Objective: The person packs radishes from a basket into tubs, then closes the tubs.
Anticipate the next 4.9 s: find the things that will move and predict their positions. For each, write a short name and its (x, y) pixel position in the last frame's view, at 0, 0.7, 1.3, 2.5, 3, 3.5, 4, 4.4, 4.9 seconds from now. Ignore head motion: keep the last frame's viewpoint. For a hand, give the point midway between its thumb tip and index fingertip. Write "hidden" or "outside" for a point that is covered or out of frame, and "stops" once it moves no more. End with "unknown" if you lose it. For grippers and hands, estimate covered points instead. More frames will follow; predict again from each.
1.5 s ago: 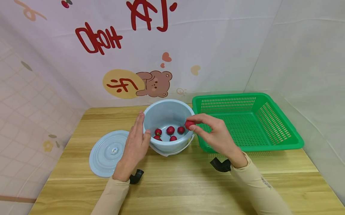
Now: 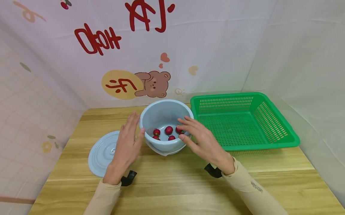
light blue round lid: (111, 153) (111, 153) (111, 153) (111, 153) (111, 152) (111, 152) (110, 153) (104, 153) (99, 150)
left hand: (141, 122) (108, 132) (90, 140) (89, 148) (91, 148) (93, 148) (91, 145) (82, 144) (74, 144)
right hand: (179, 134) (164, 146) (140, 164) (128, 158) (129, 154) (128, 151) (130, 149) (129, 149) (123, 145)

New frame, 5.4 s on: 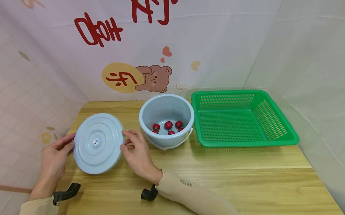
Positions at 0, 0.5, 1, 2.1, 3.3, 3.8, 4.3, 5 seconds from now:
light blue round lid: (98, 143) (101, 140) (108, 136) (132, 122) (155, 114) (162, 112) (165, 112) (167, 113)
left hand: (74, 137) (75, 133) (79, 130) (98, 121) (121, 116) (130, 115) (135, 114) (139, 116)
right hand: (121, 140) (124, 138) (134, 136) (162, 119) (186, 109) (193, 106) stops

